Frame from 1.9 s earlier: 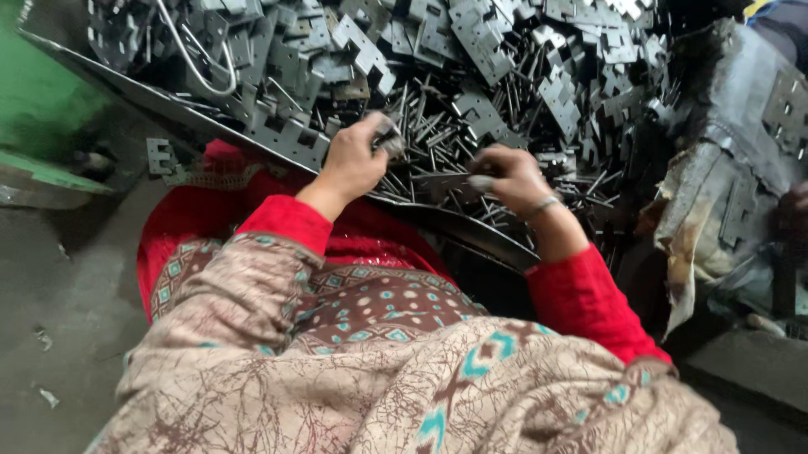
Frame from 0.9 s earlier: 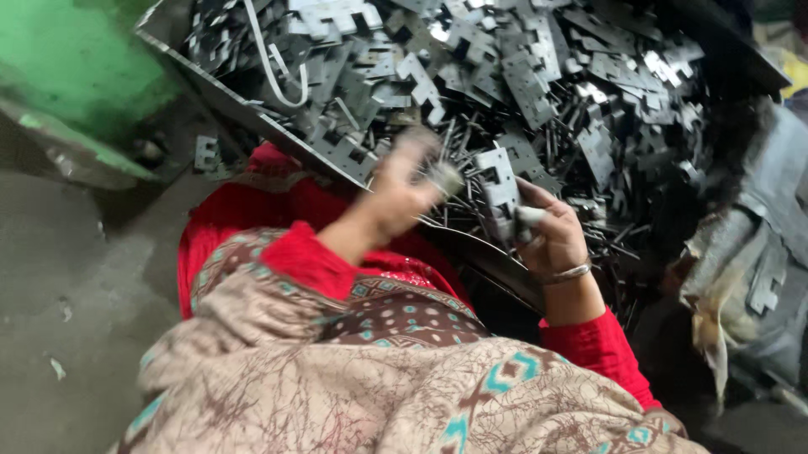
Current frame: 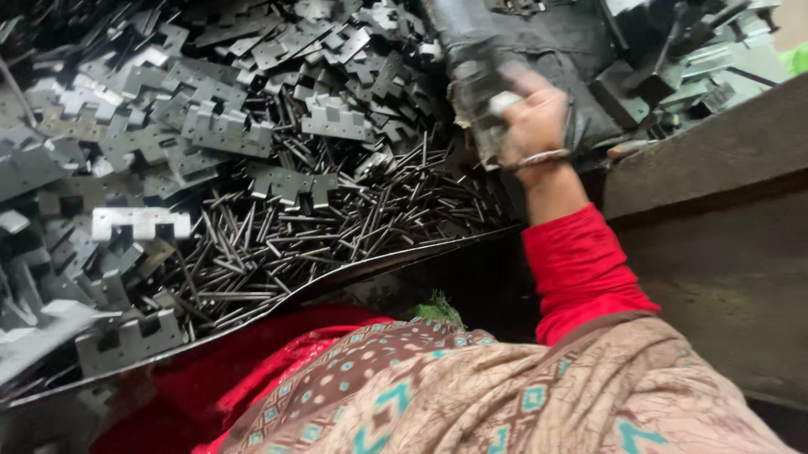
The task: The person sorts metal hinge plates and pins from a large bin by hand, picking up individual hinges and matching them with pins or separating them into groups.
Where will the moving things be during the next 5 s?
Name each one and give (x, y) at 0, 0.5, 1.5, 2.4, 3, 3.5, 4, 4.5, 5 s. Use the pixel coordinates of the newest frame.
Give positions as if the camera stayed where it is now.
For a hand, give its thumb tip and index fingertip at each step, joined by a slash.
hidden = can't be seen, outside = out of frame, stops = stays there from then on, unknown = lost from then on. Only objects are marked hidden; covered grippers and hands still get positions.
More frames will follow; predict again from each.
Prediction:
steel hinge leaf: (477, 95) (532, 89) (532, 89) hidden hidden hidden hidden hidden hidden
steel hinge leaf: (480, 111) (536, 91) (536, 91) hidden hidden hidden hidden hidden hidden
steel hinge leaf: hidden (86, 313) (197, 216) (265, 204) (512, 82) (491, 100) (491, 100) (491, 100) hidden
steel hinge leaf: hidden hidden (324, 164) (272, 193) (515, 84) (494, 101) (494, 101) (494, 101) hidden
steel hinge leaf: hidden hidden hidden hidden (101, 190) (21, 266) (223, 224) (161, 262) (304, 162)
steel hinge leaf: hidden hidden hidden hidden hidden (308, 103) (342, 127) (274, 193) (315, 180)
left hand: (104, 292)/(71, 286) (78, 336)/(42, 328) (214, 225)/(213, 221) (282, 211)/(286, 193) (124, 197)/(106, 180) outside/(6, 195) (221, 229)/(219, 226) (171, 224)/(173, 208) (224, 220)/(201, 205)
right hand: (503, 103)/(499, 73) (437, 112)/(429, 83) (359, 165)/(352, 147) (334, 209)/(308, 182) (521, 99)/(524, 61) (333, 103)/(315, 90) (369, 101)/(355, 86) (309, 177)/(286, 144) (350, 161)/(332, 139)

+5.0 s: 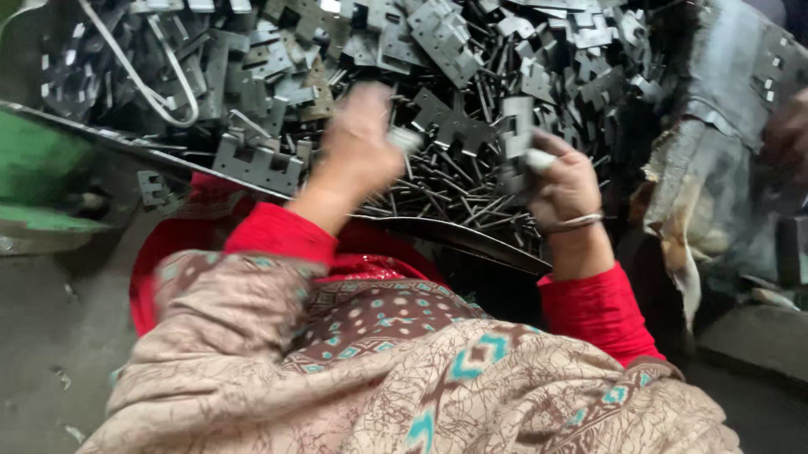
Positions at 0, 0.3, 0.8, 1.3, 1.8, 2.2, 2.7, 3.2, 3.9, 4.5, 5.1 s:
steel hinge leaf: (518, 132) (759, 134) (720, 176) (720, 176) (720, 176) (720, 176) hidden hidden hidden hidden hidden
steel hinge leaf: (515, 154) (761, 140) (723, 178) (723, 178) (723, 178) (723, 178) hidden hidden hidden hidden hidden
steel hinge leaf: hidden (284, 54) (385, 182) (262, 113) (314, 152) (308, 178) (402, 156) (747, 160) (770, 196) (770, 196) hidden
steel hinge leaf: hidden hidden hidden (469, 143) (478, 172) (428, 150) (422, 165) (750, 163) (773, 199) (773, 199) hidden
dark steel hinge leaf: (452, 122) (452, 122) (452, 122) (452, 122) (452, 122) (452, 122) (452, 122) (452, 122) (429, 109) (507, 128) (497, 111)
left hand: (394, 138)/(384, 114) (299, 96)/(299, 94) (375, 162)/(365, 161) (287, 147)/(286, 86) (336, 146)/(336, 128) (369, 147)/(371, 126) (427, 155)/(419, 124) (330, 130)/(333, 85) (331, 141)/(334, 134) (416, 128)/(414, 112) (336, 150)/(352, 132)
right hand: (535, 155)/(530, 125) (749, 162)/(771, 127) (487, 145)/(497, 107) (479, 152)/(480, 133) (488, 172)/(493, 155) (485, 150)/(485, 118) (490, 156)/(478, 127) (753, 182)/(769, 152) (436, 131)/(440, 94) (515, 148)/(513, 145) (493, 128)/(500, 100)

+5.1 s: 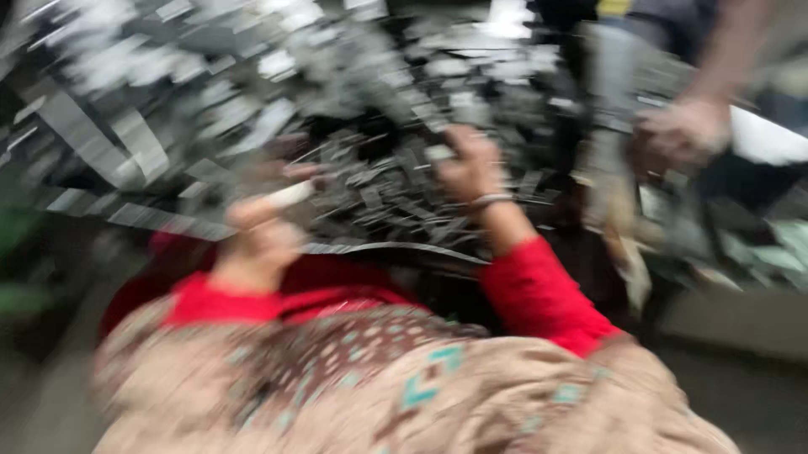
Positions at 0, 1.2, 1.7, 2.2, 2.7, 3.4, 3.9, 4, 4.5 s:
dark steel hinge leaf: (436, 141) (675, 179) (663, 202) (663, 202) (663, 202) (663, 202) hidden hidden hidden
steel hinge leaf: hidden hidden (332, 198) (218, 164) (324, 182) (352, 226) (488, 158) (560, 141) (635, 128)
steel hinge leaf: hidden hidden hidden (468, 103) (458, 169) (363, 231) (490, 168) (561, 148) (638, 132)
steel hinge leaf: hidden hidden (222, 195) (222, 195) (222, 195) (222, 195) (218, 182) (217, 179) (212, 164)
left hand: (286, 197)/(300, 177) (275, 198)/(269, 182) (330, 213)/(332, 195) (234, 167)/(217, 114) (311, 177)/(313, 175) (327, 201)/(345, 189) (276, 187)/(279, 187) (272, 191)/(277, 192) (170, 140)/(189, 128)
right hand: (437, 156)/(438, 130) (659, 203)/(692, 176) (458, 132)/(486, 72) (469, 121)/(467, 101) (446, 183)/(448, 150) (369, 234)/(347, 184) (519, 184)/(511, 150) (583, 165)/(591, 130) (618, 170)/(634, 129)

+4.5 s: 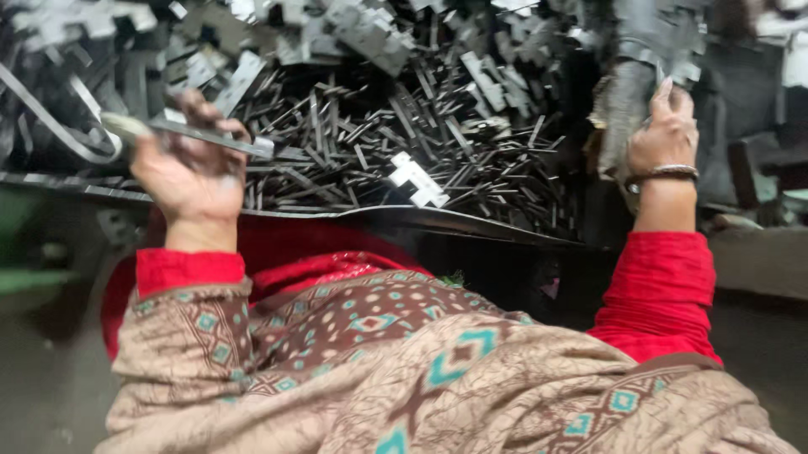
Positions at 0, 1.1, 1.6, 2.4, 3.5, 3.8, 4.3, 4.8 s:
steel hinge leaf: (669, 69) (645, 113) (645, 113) (645, 113) (645, 113) hidden hidden hidden
steel hinge leaf: (672, 73) (647, 115) (647, 115) (647, 115) (647, 115) hidden hidden hidden
steel hinge leaf: (208, 136) (220, 140) (343, 185) (548, 111) (713, 130) hidden hidden hidden
steel hinge leaf: (418, 180) (442, 130) (350, 205) (552, 126) (715, 133) hidden hidden hidden
brownish steel hinge leaf: hidden hidden hidden hidden (527, 78) (470, 99) (500, 139) (463, 127)
steel hinge leaf: hidden hidden hidden hidden hidden hidden (248, 54) (303, 92)
left hand: (158, 114)/(177, 99) (227, 120)/(236, 112) (331, 151)/(342, 153) (155, 133)/(148, 137) (246, 137)/(236, 112) (238, 118)/(226, 98) (313, 93)/(311, 60) (347, 100)/(346, 93)
right hand: (647, 119)/(668, 70) (457, 138)/(450, 121) (357, 204)/(337, 166) (568, 129)/(561, 100) (534, 91)/(534, 78) (499, 98)/(495, 78) (528, 125)/(532, 106) (479, 158)/(469, 125)

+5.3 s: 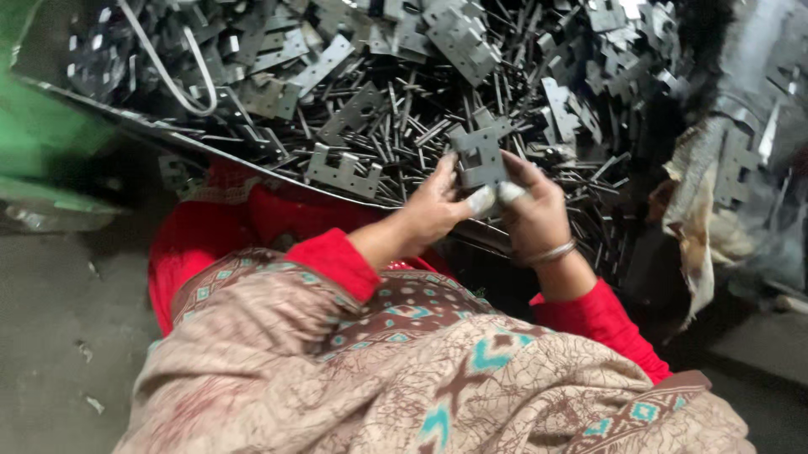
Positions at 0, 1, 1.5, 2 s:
brownish steel hinge leaf: (484, 156) (725, 158) (760, 176) (760, 176)
steel hinge leaf: (475, 154) (723, 155) (759, 172) (759, 172)
shiny steel hinge leaf: (343, 172) (316, 125) (422, 158) (327, 152)
steel hinge leaf: (487, 141) (487, 141) (473, 129) (559, 162)
left hand: (475, 194)/(473, 160) (304, 82)/(320, 72) (408, 167)/(398, 155) (338, 139)/(342, 131)
right hand: (501, 191)/(498, 153) (724, 174)/(730, 148) (482, 134)/(476, 115) (565, 157)/(567, 142)

